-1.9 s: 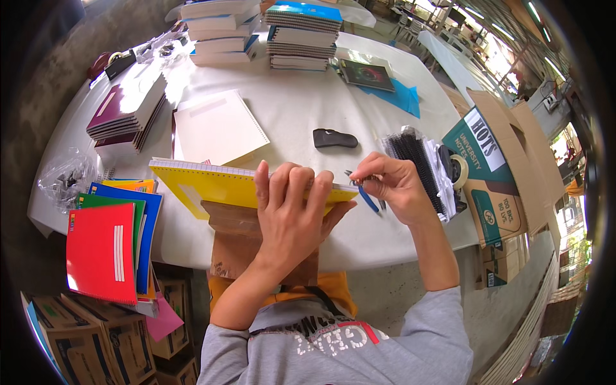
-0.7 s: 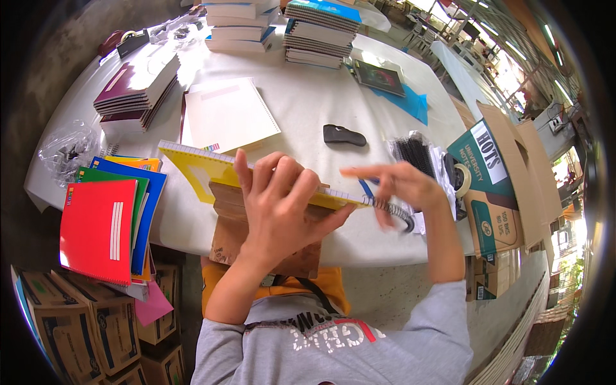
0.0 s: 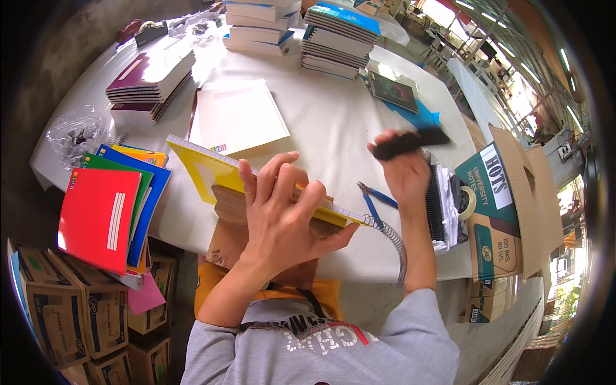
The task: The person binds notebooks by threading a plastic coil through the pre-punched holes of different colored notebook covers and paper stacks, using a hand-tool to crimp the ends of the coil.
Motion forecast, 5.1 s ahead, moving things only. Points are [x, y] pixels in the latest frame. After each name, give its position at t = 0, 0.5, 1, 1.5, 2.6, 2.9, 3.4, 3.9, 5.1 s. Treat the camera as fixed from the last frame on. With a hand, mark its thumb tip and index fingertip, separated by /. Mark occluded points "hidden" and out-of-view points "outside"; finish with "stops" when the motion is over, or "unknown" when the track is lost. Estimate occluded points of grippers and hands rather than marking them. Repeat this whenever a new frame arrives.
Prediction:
yellow notebook: [245, 181] [254, 182] [253, 187] [272, 184] [278, 180] [269, 183] [272, 182] [285, 190] [270, 201]
black rubber pad: [409, 142] [362, 197] [379, 180] [389, 173] [336, 136] [291, 159] [256, 143] [226, 121] [351, 148]
black spiral coil: [395, 241] [400, 226] [393, 225] [364, 197] [324, 186] [312, 197] [296, 176] [283, 175] [332, 226]
left hand: [348, 221]/[319, 200] [349, 218]/[321, 197] [342, 208]/[316, 143] [310, 187]/[264, 155] [276, 178]/[232, 150] [265, 175]/[215, 143] [257, 177]/[194, 138] [250, 176]/[188, 142] [298, 264]/[307, 255]
right hand: [409, 148]/[402, 128] [362, 201]/[354, 194] [367, 183]/[354, 173] [358, 177]/[349, 164] [320, 144]/[312, 132] [282, 157]/[266, 156] [270, 142]/[249, 135] [242, 132]/[223, 119] [370, 207]/[378, 188]

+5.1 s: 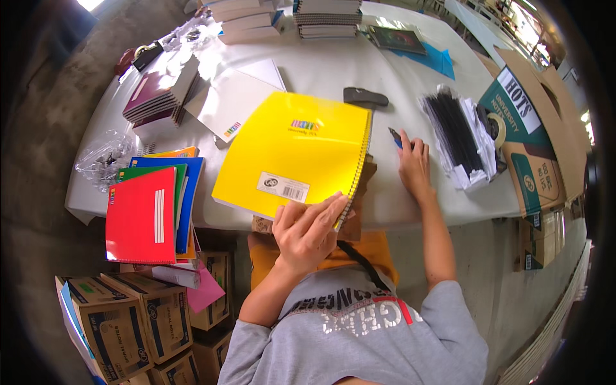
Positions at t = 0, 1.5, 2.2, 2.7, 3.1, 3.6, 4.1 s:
yellow notebook: [294, 156] [107, 167] [140, 214] stops
white notebook: [231, 104] [231, 104] [231, 104] [246, 101] [266, 95] [264, 99] [272, 10]
blue-handled pliers: [398, 140] [424, 158] [397, 150] stops
black spiral coil: [359, 166] [62, 226] [139, 258] stops
left hand: [337, 212]/[342, 199] [106, 266]/[97, 266] [192, 200]/[147, 190] [248, 123]/[215, 127] [261, 122]/[231, 121] [248, 118]/[227, 121] [219, 98]/[200, 100]
right hand: [400, 151]/[403, 130] [416, 162]/[419, 144] [328, 92]/[331, 82] [286, 94]/[299, 92] [295, 83]/[297, 91] [291, 88]/[291, 93] outside

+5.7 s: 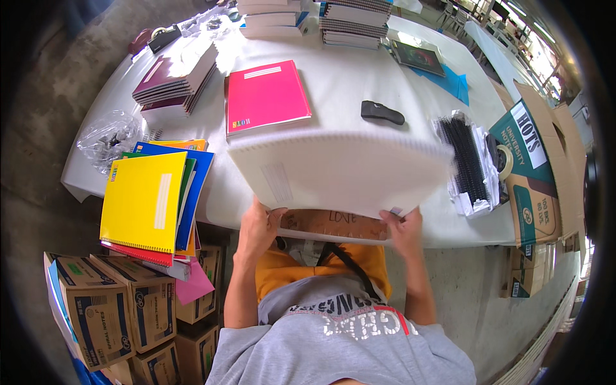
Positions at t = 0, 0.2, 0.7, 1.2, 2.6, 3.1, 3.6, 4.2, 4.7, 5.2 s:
white notebook: [337, 175] [328, 91] [324, 72] [322, 139] [339, 109] [317, 115] [294, 119] [297, 105] [300, 102] [289, 108]
black rubber pad: [382, 113] [382, 113] [382, 113] [382, 113] [382, 113] [382, 113] [382, 113] [455, 150] [463, 157] [451, 162]
black spiral coil: hidden hidden hidden hidden [435, 144] [428, 146] [435, 164] [432, 170] [430, 165] [429, 170]
left hand: [279, 211]/[268, 190] [269, 157]/[253, 150] [271, 138]/[256, 134] [270, 175]/[261, 165] [402, 148]/[399, 114] [397, 143]/[384, 103] [377, 157]/[352, 140] [394, 160]/[354, 147] [394, 159]/[358, 146] [396, 160]/[360, 107]
right hand: [383, 211]/[391, 199] [406, 149]/[419, 136] [400, 123]/[413, 117] [444, 135]/[440, 127] [422, 150]/[422, 133] [418, 157]/[414, 140] [406, 120]/[392, 112] [431, 138]/[421, 132] [409, 146]/[405, 140] [409, 136]/[406, 130]

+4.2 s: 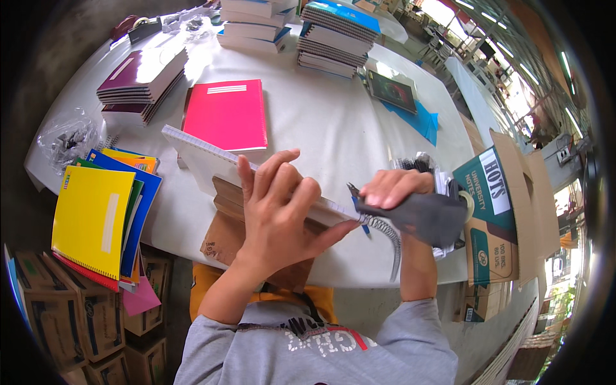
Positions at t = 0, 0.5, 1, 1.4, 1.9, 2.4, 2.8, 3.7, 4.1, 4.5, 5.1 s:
white notebook: [241, 178] [244, 175] [241, 180] [250, 176] [275, 185] [282, 185] [276, 180] [283, 175] [275, 177] [274, 181] [228, 108]
black rubber pad: [419, 216] [426, 222] [411, 230] [386, 168] [385, 157] [365, 168] [315, 135] [254, 110] [233, 118] [216, 124] [293, 135]
black spiral coil: [390, 234] [389, 227] [385, 237] [382, 220] [375, 210] [364, 208] [318, 178] [303, 160] [285, 160] [272, 164] [210, 30]
left hand: [350, 219]/[309, 201] [350, 219]/[313, 201] [352, 220]/[322, 161] [350, 219]/[320, 140] [308, 190]/[263, 152] [304, 185]/[260, 148] [279, 178]/[235, 137] [262, 158]/[204, 122] [248, 156]/[183, 112] [249, 163]/[188, 120] [98, 75]/[97, 84]
right hand: [395, 200]/[385, 191] [369, 204]/[366, 197] [371, 196]/[369, 190] [354, 181]/[348, 170] [347, 172]/[343, 168] [330, 159]/[322, 149] [315, 157]/[308, 145] [270, 121]/[257, 108] [247, 124]/[231, 116] [232, 129]/[220, 122] [350, 214]/[368, 185]

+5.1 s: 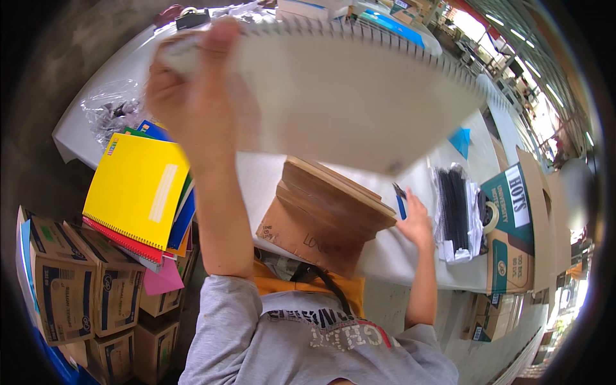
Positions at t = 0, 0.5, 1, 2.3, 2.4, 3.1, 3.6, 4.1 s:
white notebook: [332, 96] [343, 197] [350, 191] [122, 191] stops
pink notebook cover: [205, 78] [205, 78] [205, 78] [205, 78] [205, 78] [230, 84] [285, 115] [333, 56]
punched white paper stack: [287, 101] [287, 101] [287, 101] [287, 101] [287, 101] [287, 101] [290, 123] [338, 61]
black rubber pad: [354, 133] [384, 147] stops
blue-handled pliers: [400, 200] [422, 210] [402, 285] [405, 229] stops
black spiral coil: [356, 34] [395, 233] [403, 216] [98, 230] [99, 230] [112, 240] stops
left hand: [237, 31]/[221, 40] [357, 256]/[374, 248] [360, 262]/[383, 246] [141, 225]/[134, 238] [141, 224]/[134, 238] [143, 374]/[178, 372] [177, 355]/[255, 353] [249, 151]/[180, 114]
right hand: [391, 213]/[409, 189] [409, 217]/[420, 200] [369, 292]/[383, 271] [405, 189]/[411, 160] [376, 143]/[378, 112] [244, 82]/[250, 74] [316, 115]/[329, 121] [368, 48]/[370, 36]

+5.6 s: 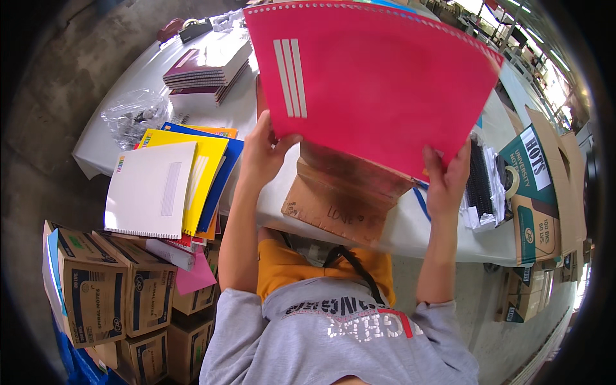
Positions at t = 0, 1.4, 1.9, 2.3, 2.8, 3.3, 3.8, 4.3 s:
pink notebook cover: [371, 87] [364, 131] [361, 134] [355, 136] [360, 135] [354, 136] stops
punched white paper stack: [371, 87] [364, 121] [360, 124] [355, 127] [359, 127] [354, 128] [355, 125] [350, 128]
black spiral coil: hidden hidden hidden [455, 182] [463, 164] [455, 170] [460, 175] [460, 184]
left hand: [299, 140]/[287, 122] [433, 164]/[423, 137] [430, 170]/[414, 151] [429, 170]/[415, 153] [436, 176]/[418, 155] [437, 183]/[419, 156] [434, 180]/[421, 154] [424, 172]/[400, 149]
right hand: [427, 148]/[443, 132] [478, 153]/[477, 142] [439, 154]/[451, 147] [452, 155]/[456, 145] [462, 167]/[457, 151] [451, 178]/[455, 165] [457, 188]/[456, 172] [453, 181]/[445, 171]

